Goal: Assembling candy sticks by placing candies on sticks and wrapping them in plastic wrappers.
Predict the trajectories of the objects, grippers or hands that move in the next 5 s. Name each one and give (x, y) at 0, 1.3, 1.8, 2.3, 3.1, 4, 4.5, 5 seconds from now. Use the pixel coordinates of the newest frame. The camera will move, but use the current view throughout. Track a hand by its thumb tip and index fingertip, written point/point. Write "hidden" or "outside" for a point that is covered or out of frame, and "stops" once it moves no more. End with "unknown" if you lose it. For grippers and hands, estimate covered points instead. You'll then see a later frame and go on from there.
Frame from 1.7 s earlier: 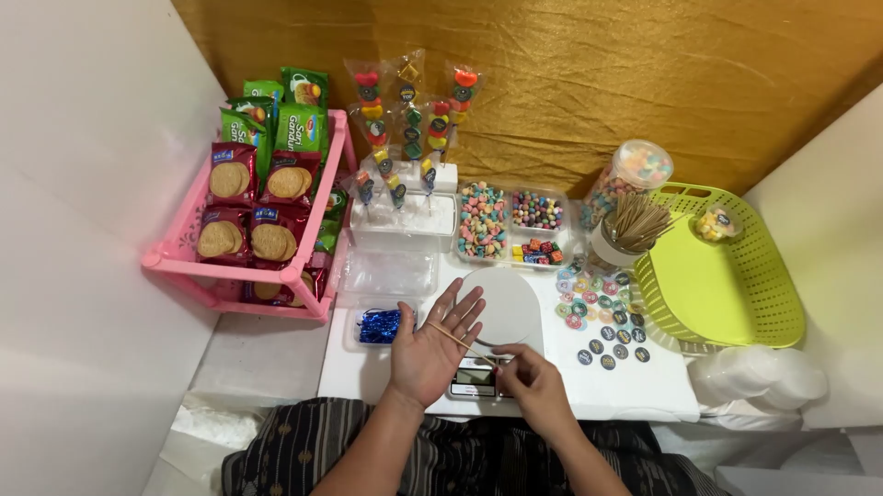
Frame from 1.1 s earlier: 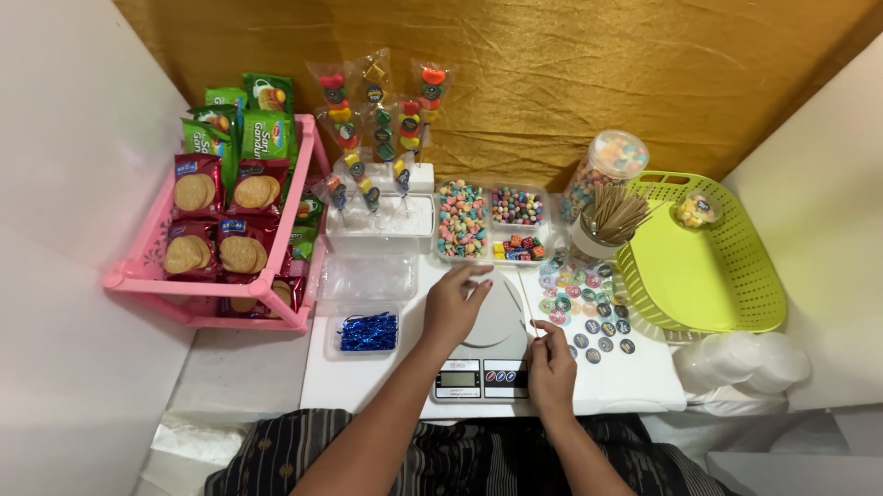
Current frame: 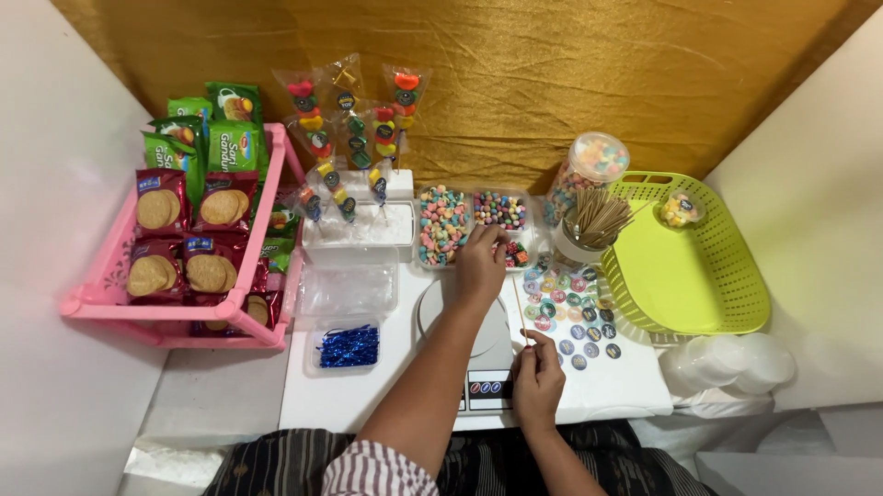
wooden skewer: (520, 316) (481, 333) stops
left hand: (501, 248)/(506, 242) (444, 321)/(444, 302) (445, 324)/(445, 302) (447, 324)/(446, 304) (448, 327)/(449, 308) (444, 321)/(439, 310) (445, 324)/(441, 312) (448, 328)/(434, 314)
right hand: (528, 351)/(522, 333) (510, 359)/(504, 348) (507, 361)/(500, 351) (507, 364)/(501, 351) (499, 364)/(494, 352) (509, 356)/(505, 347) stops

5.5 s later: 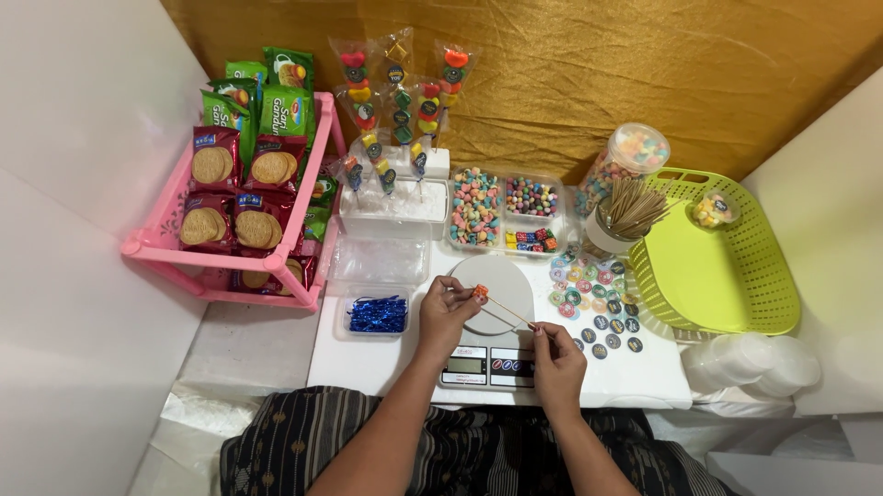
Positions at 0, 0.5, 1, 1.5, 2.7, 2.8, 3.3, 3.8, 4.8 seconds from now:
orange cube candy: (480, 292) (484, 295) (485, 295) (488, 298) (498, 299) (497, 300) (496, 302) (496, 300) (503, 299)
left hand: (479, 302)/(462, 292) (484, 305)/(467, 295) (485, 305)/(468, 294) (487, 307)/(468, 298) (495, 308)/(477, 296) (493, 306)/(475, 297) (493, 306)/(473, 300) (490, 302)/(475, 291) (509, 251)/(518, 233)

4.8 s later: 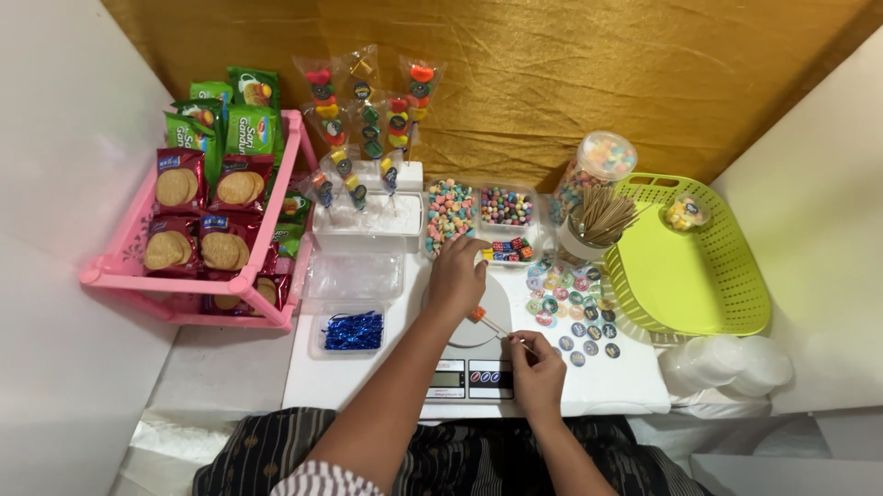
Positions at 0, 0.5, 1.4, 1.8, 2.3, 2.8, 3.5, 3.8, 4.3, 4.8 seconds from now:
yellow cube candy: hidden hidden hidden hidden (468, 221) (448, 281) (438, 311) stops
left hand: (480, 266)/(488, 248) (488, 244)/(490, 242) (485, 238)/(491, 239) (488, 233)/(493, 233) (459, 229)/(458, 220) (445, 292)/(447, 283) (434, 321)/(434, 300) stops

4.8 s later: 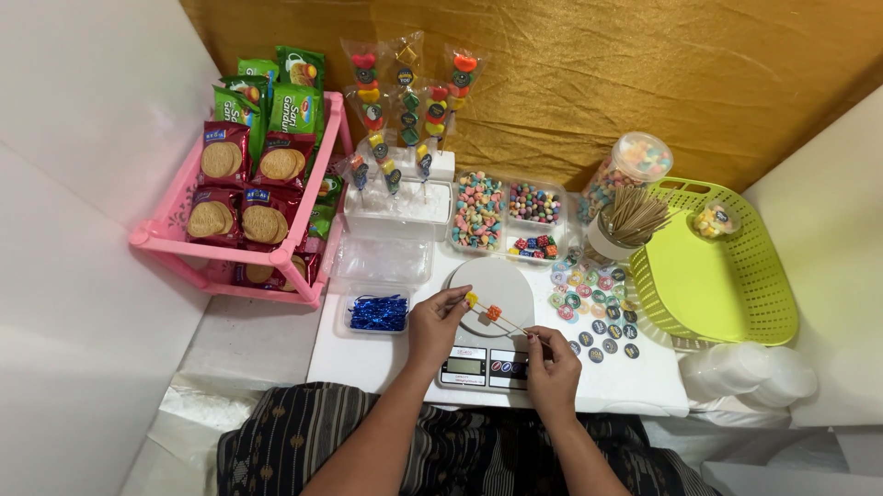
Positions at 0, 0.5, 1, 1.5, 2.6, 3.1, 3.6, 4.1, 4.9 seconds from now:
left hand: (467, 306)/(469, 289) (468, 308)/(473, 290) (471, 310)/(475, 292) (475, 310)/(478, 292) (477, 312)/(482, 294) (490, 315)/(460, 276) (487, 318)/(467, 279) (488, 316)/(472, 280) (483, 310)/(473, 281)

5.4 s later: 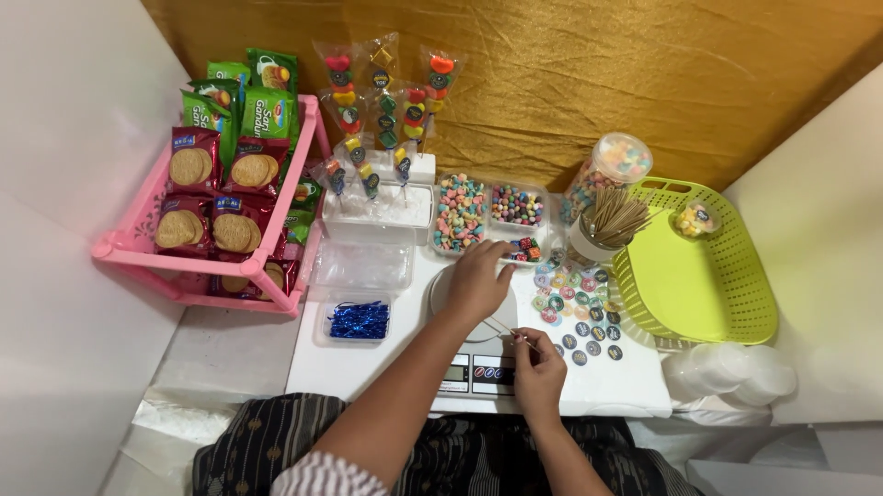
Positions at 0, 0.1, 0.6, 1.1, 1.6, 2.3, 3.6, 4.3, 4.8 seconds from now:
green cube candy: hidden hidden hidden hidden (484, 254) (445, 307) (448, 301) stops
left hand: (509, 269)/(514, 252) (518, 256)/(528, 243) (515, 249)/(523, 244) (511, 243)/(530, 234) (481, 264)/(485, 250) (444, 321)/(449, 296) (443, 310)/(440, 296) (446, 311)/(446, 304) (449, 313)/(449, 306)

